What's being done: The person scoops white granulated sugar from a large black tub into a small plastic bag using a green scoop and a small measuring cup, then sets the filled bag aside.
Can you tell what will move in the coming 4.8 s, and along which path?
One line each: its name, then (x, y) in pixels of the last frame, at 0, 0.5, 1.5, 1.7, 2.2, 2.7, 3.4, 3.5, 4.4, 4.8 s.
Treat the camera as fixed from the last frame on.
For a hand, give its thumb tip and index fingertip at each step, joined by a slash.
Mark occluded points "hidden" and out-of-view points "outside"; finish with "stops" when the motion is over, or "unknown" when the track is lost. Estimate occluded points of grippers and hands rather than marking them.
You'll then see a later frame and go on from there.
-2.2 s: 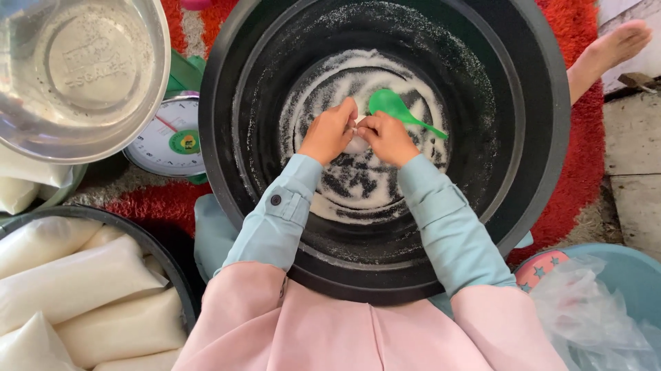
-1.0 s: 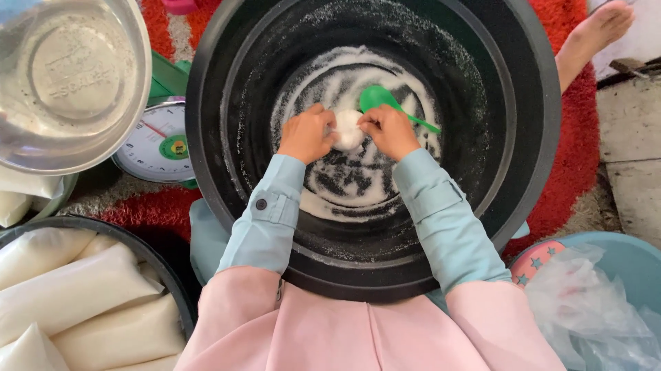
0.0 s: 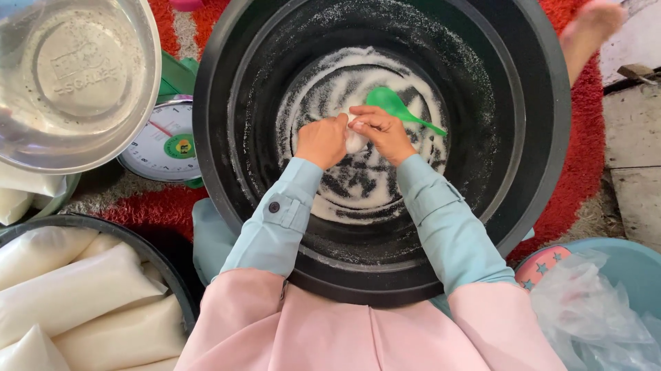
left hand: (341, 128)/(339, 129) (343, 135)/(346, 140) (349, 133)/(342, 147) (348, 136)/(345, 146) (350, 149)/(338, 141) (347, 134)/(340, 146) (353, 119)/(352, 129) (354, 123)/(356, 118) (351, 130)/(348, 116) (350, 127)/(345, 119)
right hand: (352, 127)/(350, 122) (358, 116)/(356, 118) (353, 116)/(350, 118) (356, 114)/(354, 117) (363, 116)/(356, 102) (354, 117)/(351, 120) (360, 117)/(356, 110) (362, 116)/(360, 108) (361, 120)/(364, 114) (357, 124)/(355, 123)

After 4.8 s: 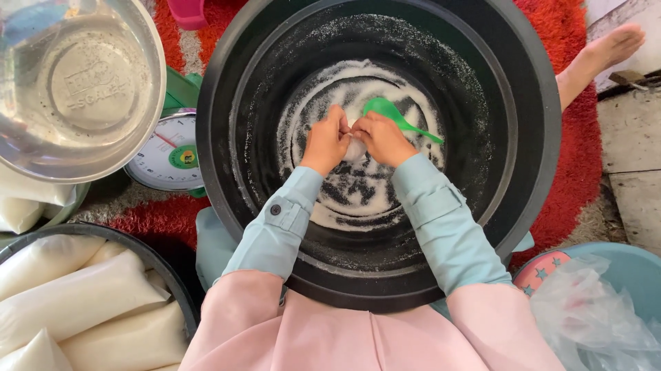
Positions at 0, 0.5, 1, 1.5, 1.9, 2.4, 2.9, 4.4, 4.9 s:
knotted bag of sugar: (354, 147) (355, 146) (359, 141) (355, 144) (354, 144) (348, 135) (371, 124) (195, 140) outside
left hand: (348, 136)/(343, 129) (354, 138)/(348, 132) (346, 137)/(343, 138) (346, 142)/(340, 143) (345, 144)/(338, 147) (328, 130)/(333, 110) (383, 132)/(358, 95) (239, 165)/(152, 158) outside
right hand: (355, 134)/(353, 133) (361, 129)/(357, 128) (365, 130)/(364, 122) (360, 133)/(359, 123) (361, 132)/(363, 127) (340, 156)/(345, 116) (383, 91)/(390, 73) (389, 113)/(395, 82) (444, 149)/(452, 120)

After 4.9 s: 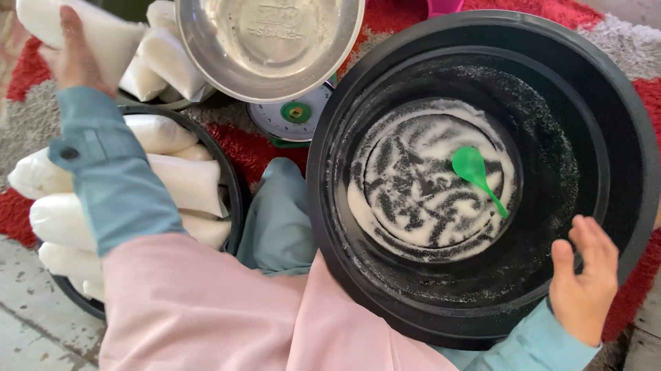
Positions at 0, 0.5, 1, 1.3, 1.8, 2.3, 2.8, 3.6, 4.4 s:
knotted bag of sugar: (88, 33) (134, 70) (135, 68) (154, 80) stops
plastic bag of sugar: (64, 220) (64, 220) (64, 220) (64, 220) (64, 220) (64, 220) (64, 220) (109, 212) (375, 200)
green plastic scoop: (472, 168) (472, 168) (472, 168) (472, 168) (482, 159) (523, 174) (503, 173) (479, 180) (503, 188)
left hand: (62, 12)/(58, 28) (99, 51)/(91, 66) (130, 66)/(90, 67) (267, 114)/(250, 76) (335, 173)/(308, 138) (327, 165)/(303, 129) (223, 197)/(220, 186) (79, 193)/(59, 198) (398, 223)/(375, 191)
right hand: (555, 243)/(577, 223) (497, 227)/(505, 214) (490, 234)/(497, 220) (492, 210)/(503, 200) (501, 200)/(505, 199) (534, 213)/(535, 193) (502, 193)/(521, 180) (446, 204)/(447, 192) (463, 202)/(466, 186)

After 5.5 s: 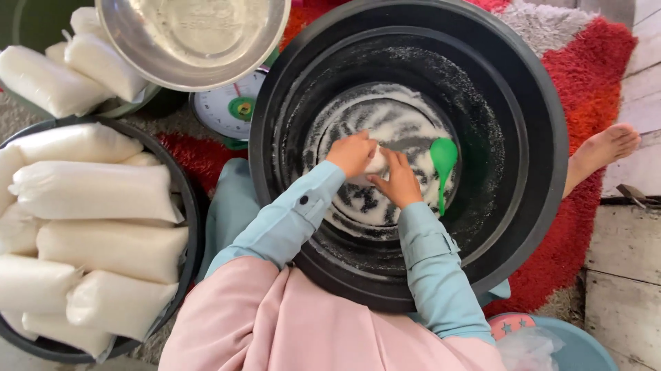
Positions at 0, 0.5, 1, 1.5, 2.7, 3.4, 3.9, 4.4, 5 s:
plastic bag of sugar: (373, 163) (371, 170) (380, 161) (378, 162) (375, 167) (377, 171) stops
left hand: (369, 160)/(366, 156) (367, 166)/(368, 158) (371, 164)/(373, 157) (372, 167)/(372, 161) (372, 164)/(375, 158) (380, 167)/(379, 164) stops
right hand: (371, 177)/(382, 151) (371, 185)/(384, 168) (389, 179)/(390, 160) (391, 165)/(389, 166) (388, 159)/(387, 159) (393, 163)/(393, 158) (390, 166)/(389, 161) (392, 164)/(390, 160) (396, 164)/(393, 162)

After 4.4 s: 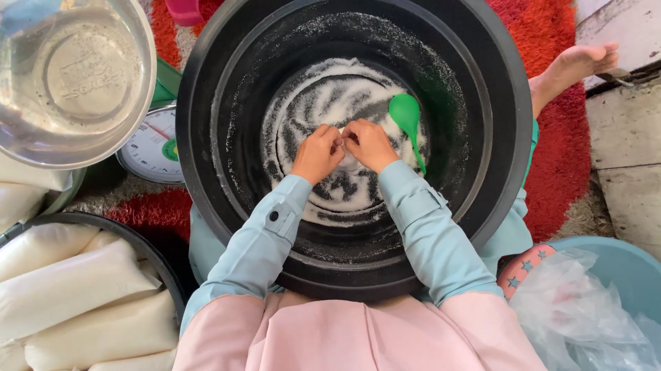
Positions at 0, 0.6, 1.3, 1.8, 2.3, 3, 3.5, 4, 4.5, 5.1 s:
right hand: (349, 140)/(345, 137) (354, 138)/(350, 137) (354, 137)/(353, 137) (355, 152)/(359, 149) (356, 153)/(358, 147) (353, 149)/(354, 143) (353, 149)/(356, 139) (359, 142)/(360, 135) (363, 141)/(362, 136) (369, 139)/(357, 133)

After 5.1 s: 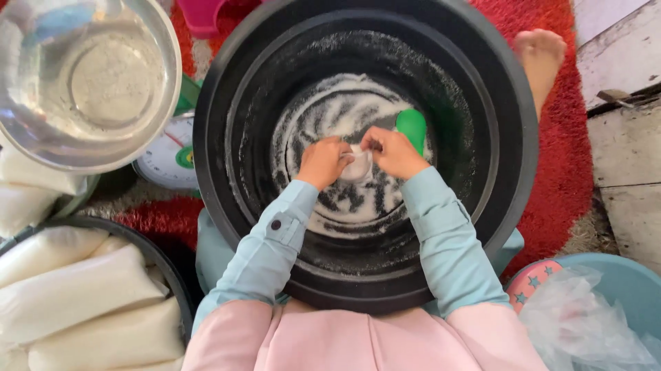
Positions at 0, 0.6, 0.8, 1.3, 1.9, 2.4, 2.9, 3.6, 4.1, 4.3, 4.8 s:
left hand: (348, 156)/(349, 153) (353, 150)/(353, 150) (354, 148)/(354, 150) (357, 145)/(354, 147) (360, 157)/(358, 141) (358, 148)/(354, 149) (359, 155)/(358, 149) (355, 159)/(342, 159) (355, 162)/(345, 161) (348, 178)/(342, 115) (348, 150)/(350, 148)
right hand: (374, 155)/(363, 149) (363, 158)/(369, 153) (364, 158)/(365, 151) (371, 155)/(372, 152) (371, 155)/(370, 151) (375, 144)/(376, 144) (374, 136)/(373, 139) (379, 148)/(373, 140) (373, 152)/(365, 140) (385, 146)/(368, 139) (361, 149)/(360, 125)

